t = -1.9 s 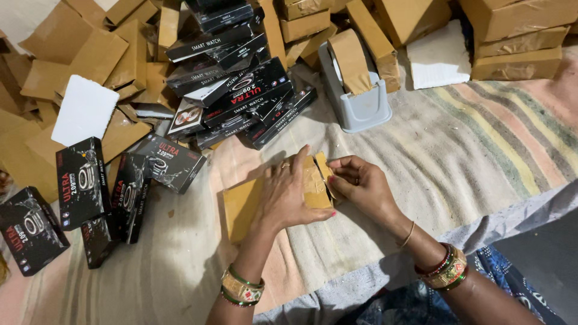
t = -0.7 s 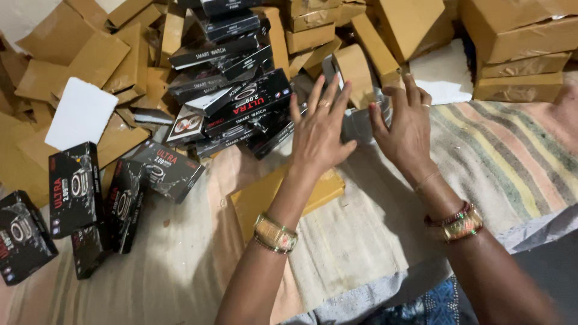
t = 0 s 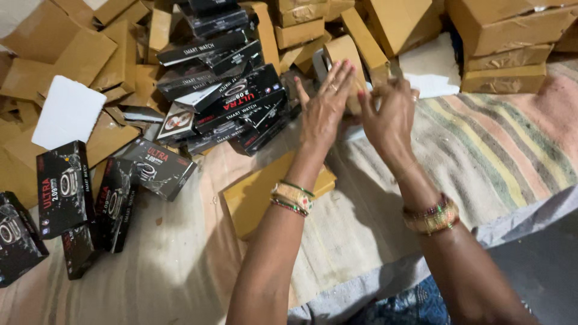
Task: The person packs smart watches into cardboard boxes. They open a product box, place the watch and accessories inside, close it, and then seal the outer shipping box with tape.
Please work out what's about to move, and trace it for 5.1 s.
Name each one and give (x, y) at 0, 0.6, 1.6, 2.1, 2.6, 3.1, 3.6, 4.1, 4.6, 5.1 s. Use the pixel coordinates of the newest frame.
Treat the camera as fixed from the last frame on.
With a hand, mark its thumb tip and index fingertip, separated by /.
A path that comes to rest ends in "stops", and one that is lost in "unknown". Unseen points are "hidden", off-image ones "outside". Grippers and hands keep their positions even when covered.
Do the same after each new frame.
flat brown cardboard box: (275, 191) (275, 191) (279, 192) (278, 194) (278, 191) (281, 190) (274, 191) (275, 189) (299, 212) (294, 217)
piece of brown tape: hidden (372, 114) (323, 155) (319, 162) (314, 169) (308, 172) (308, 173) (311, 165) hidden hidden
left hand: (335, 96)/(357, 68) (353, 133)/(358, 64) (317, 161)/(312, 153) (309, 157)/(313, 139) (317, 183)/(299, 142) (309, 210)/(258, 170) (288, 217)/(225, 189) (248, 216)/(230, 209) (241, 238)/(232, 211) (272, 222)/(255, 198)
right hand: (361, 100)/(371, 105) (375, 124)/(383, 124) (324, 163)/(324, 135) (320, 185)/(325, 154) (324, 190)/(324, 174) (322, 172)/(318, 152) (317, 181)/(317, 167) (326, 184)/(323, 179) (351, 163)/(339, 154) (328, 194)/(318, 157)

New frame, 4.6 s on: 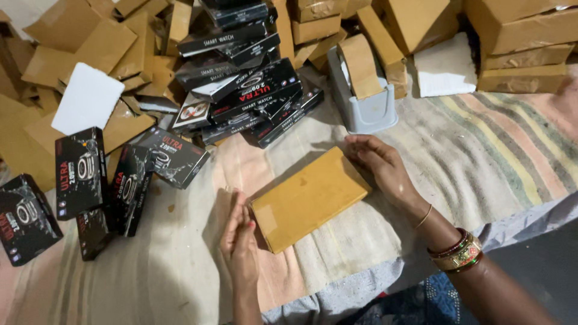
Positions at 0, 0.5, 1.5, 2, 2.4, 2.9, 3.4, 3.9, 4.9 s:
black Ultra smart watch box: (171, 157) (171, 157) (171, 157) (171, 157) (171, 157) (171, 157) (164, 158) (212, 193) (282, 172)
left hand: (251, 224)/(243, 197) (282, 208)/(266, 185) (258, 224)/(250, 205) (265, 226)/(253, 209) (268, 226)/(256, 209) (264, 215)/(255, 202) (169, 172)/(173, 171) (212, 228)/(215, 223) (290, 194)/(272, 171)
right hand: (361, 153)/(348, 144) (338, 183)/(329, 146) (346, 218)/(310, 163) unknown

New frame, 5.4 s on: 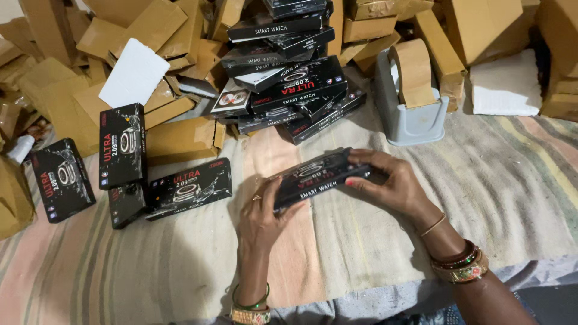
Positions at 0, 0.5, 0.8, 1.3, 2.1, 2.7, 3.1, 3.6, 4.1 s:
black Ultra smart watch box: (321, 177) (340, 186) (339, 185) (339, 185) (343, 185) (403, 170) (446, 163) (445, 148) (422, 172)
brown cardboard box with end flaps: (183, 140) (183, 140) (183, 140) (181, 136) (241, 165) (302, 178) (305, 191) (312, 198) (317, 198)
left hand: (301, 201)/(275, 177) (320, 174)/(295, 157) (291, 166)/(263, 143) (186, 123)/(181, 130) (234, 187)/(237, 186) (336, 189)/(316, 163) (358, 208)/(335, 164) (359, 200)/(347, 176) (365, 208)/(338, 167)
right hand: (352, 188)/(352, 158) (362, 169)/(366, 145) (363, 173)/(364, 154) (362, 183)/(357, 167) (360, 222)/(348, 166) (418, 220)/(416, 163) (488, 179)/(494, 162) (498, 159)/(483, 159) (466, 182)/(493, 144)

